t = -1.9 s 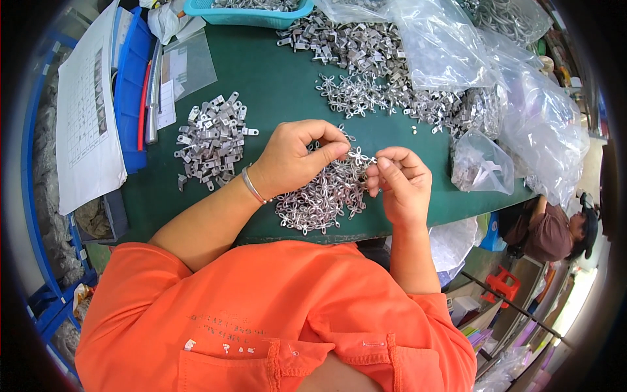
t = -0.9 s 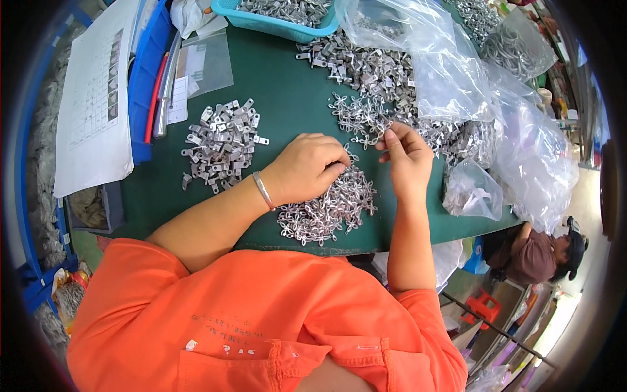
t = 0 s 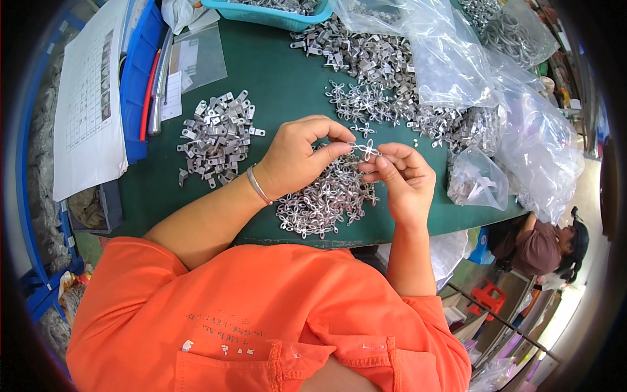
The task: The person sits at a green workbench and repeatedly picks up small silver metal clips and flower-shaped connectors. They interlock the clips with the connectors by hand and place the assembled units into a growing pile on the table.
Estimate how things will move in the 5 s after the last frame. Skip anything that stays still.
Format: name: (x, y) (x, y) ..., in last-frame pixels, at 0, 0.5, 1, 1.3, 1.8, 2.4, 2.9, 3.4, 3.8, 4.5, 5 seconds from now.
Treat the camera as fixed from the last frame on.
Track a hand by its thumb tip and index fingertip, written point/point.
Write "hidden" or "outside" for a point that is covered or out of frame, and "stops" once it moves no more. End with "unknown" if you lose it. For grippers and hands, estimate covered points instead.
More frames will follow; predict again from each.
silver flower-shaped connector: (365, 129) (365, 129) (365, 129) (366, 130) (363, 152) (365, 158) outside hidden hidden hidden hidden
left hand: (345, 148)/(347, 140) (345, 147)/(352, 144) (347, 163)/(347, 158) (344, 176)/(340, 173) (349, 154)/(352, 145) (354, 162)/(354, 154) (340, 127)/(333, 131) (343, 157)/(344, 154) (343, 158)/(344, 154) (344, 151)/(346, 126) (346, 147)/(347, 114)
right hand: (382, 154)/(378, 148) (386, 155)/(378, 158) (381, 160)/(375, 162) (377, 135)/(379, 129) (382, 156)/(372, 151) (376, 161)/(378, 159) (389, 13)/(366, 13) (358, 119)/(357, 108) outside (382, 123)/(383, 116) (383, 126)/(377, 123)

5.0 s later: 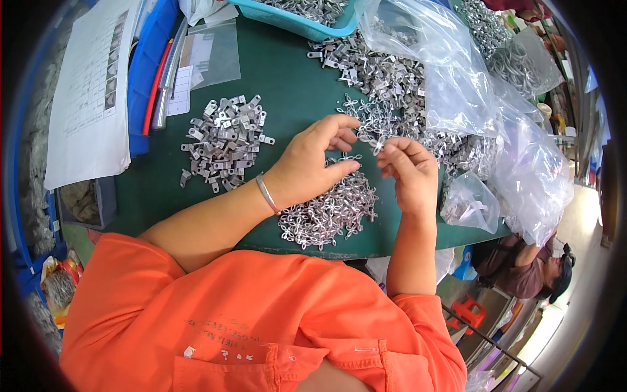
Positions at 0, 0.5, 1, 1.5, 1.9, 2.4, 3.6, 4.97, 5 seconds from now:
silver flower-shaped connector: (378, 145) (373, 161) (374, 164) (375, 166) (374, 167) hidden hidden hidden hidden
silver flower-shaped connector: hidden hidden hidden hidden hidden (385, 131) (372, 166) hidden hidden
left hand: (353, 164)/(357, 132) (354, 160)/(361, 151) (353, 163)/(360, 153) (354, 166)/(359, 157) (352, 166)/(357, 158) (355, 182)/(357, 169) (349, 161)/(352, 155) (352, 171)/(361, 151) (353, 169)/(362, 144)
right hand: (389, 146)/(383, 143) (380, 173)/(385, 154) (382, 174)/(385, 160) (382, 176)/(386, 162) (383, 176)/(389, 162) (390, 138)/(395, 130) (378, 172)/(385, 166) (397, 154)/(396, 147) (395, 156)/(391, 149)

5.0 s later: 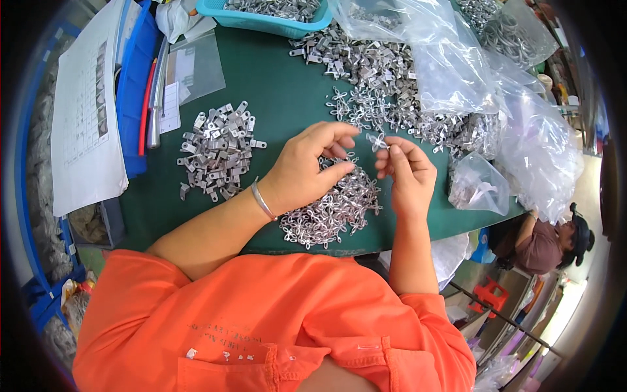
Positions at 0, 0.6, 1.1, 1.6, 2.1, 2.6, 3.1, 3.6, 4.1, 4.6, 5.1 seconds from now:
silver flower-shaped connector: (376, 142) (363, 158) hidden hidden hidden hidden hidden hidden hidden hidden hidden
silver flower-shaped connector: hidden hidden hidden (374, 148) (367, 160) hidden hidden hidden hidden hidden hidden
silver flower-shaped connector: hidden hidden hidden hidden hidden hidden (388, 126) (365, 150) (363, 155) (363, 158) hidden
left hand: (350, 164)/(356, 137) (346, 161)/(352, 151) (351, 167)/(347, 165) (350, 166)/(354, 149) (348, 162)/(349, 154) (350, 170)/(343, 170) (342, 155)/(344, 138) (345, 155)/(349, 142) (345, 156)/(349, 144) (344, 151)/(348, 153) (349, 176)/(348, 174)
right hand: (394, 145)/(389, 138) (380, 168)/(381, 154) (375, 172)/(374, 170) (386, 149)/(384, 151) (380, 168)/(378, 158) (364, 145)/(369, 139) (392, 138)/(394, 134) (377, 163)/(380, 153) (377, 166)/(378, 157) (387, 163)/(378, 162) (378, 144)/(386, 143)

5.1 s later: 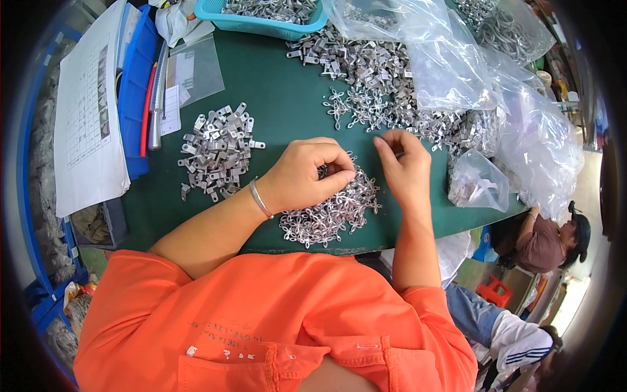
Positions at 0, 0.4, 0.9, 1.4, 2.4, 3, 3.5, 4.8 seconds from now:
silver flower-shaped connector: hidden (385, 129) (358, 155) (364, 163) (367, 89) hidden hidden hidden
silver flower-shaped connector: hidden hidden hidden hidden hidden (362, 114) (366, 148) hidden
left hand: (347, 175)/(345, 173) (347, 166)/(347, 161) (347, 157)/(349, 145) (337, 160)/(343, 158) (353, 174)/(352, 171) (350, 174)/(352, 167) (342, 146)/(346, 138) (341, 159)/(347, 147)
right hand: (375, 143)/(383, 142) (386, 140)/(389, 137) (375, 168)/(381, 164) (380, 174)/(389, 176) (389, 84)/(385, 79) (367, 114)/(369, 103) (373, 156)/(388, 137) (373, 133)/(378, 129)

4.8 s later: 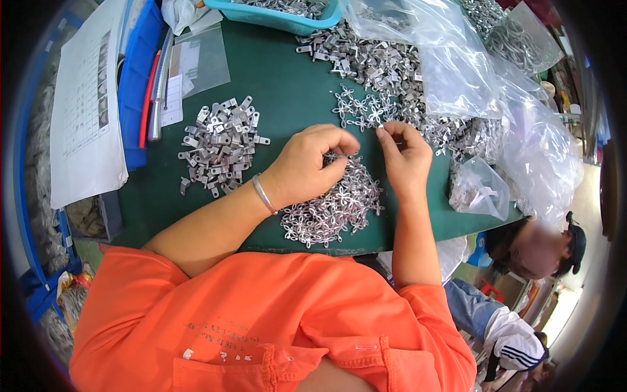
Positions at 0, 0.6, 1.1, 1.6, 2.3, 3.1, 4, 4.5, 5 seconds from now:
silver flower-shaped connector: (376, 122) (362, 148) (363, 150) hidden hidden hidden hidden hidden hidden
silver flower-shaped connector: hidden hidden hidden (373, 126) (368, 151) (370, 158) hidden hidden hidden
silver flower-shaped connector: hidden hidden hidden hidden (359, 128) (359, 128) (369, 153) (372, 156) hidden
left hand: (346, 159)/(353, 147) (350, 151)/(353, 139) (345, 146)/(352, 138) (331, 163)/(344, 171) (343, 140)/(354, 136) (348, 151)/(355, 150) (347, 154)/(353, 142) (337, 154)/(354, 148) (344, 168)/(347, 171)
right hand: (378, 134)/(383, 130) (376, 161)/(383, 154) (379, 164)/(390, 155) (381, 138)/(383, 132) (385, 152)/(377, 152) (384, 161)/(382, 157) (384, 160)/(391, 155) (385, 165)/(396, 163) (388, 137)/(395, 134)

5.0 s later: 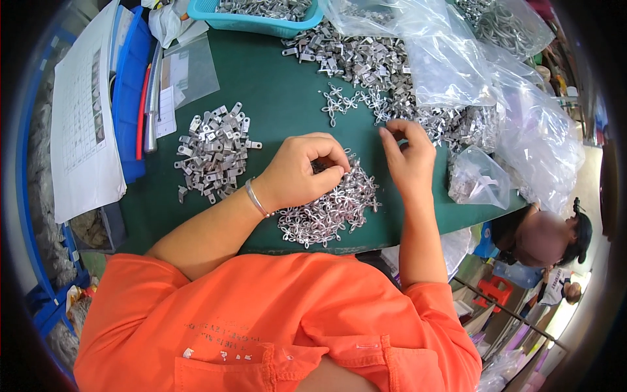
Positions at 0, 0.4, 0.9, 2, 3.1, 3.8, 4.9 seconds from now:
silver flower-shaped connector: hidden (384, 123) (361, 152) hidden hidden hidden hidden
silver flower-shaped connector: hidden hidden hidden (378, 140) (361, 159) (359, 164) hidden
left hand: (338, 167)/(340, 170) (338, 159)/(344, 152) (343, 155)/(347, 142) (327, 171)/(334, 177) (346, 162)/(356, 130) (342, 158)/(346, 148) (340, 164)/(339, 164)
right hand: (381, 133)/(388, 130) (387, 137)/(389, 132) (373, 160)/(384, 155) (401, 140)/(398, 142) (363, 166)/(363, 158) (372, 174)/(382, 157) (381, 155)/(384, 150)

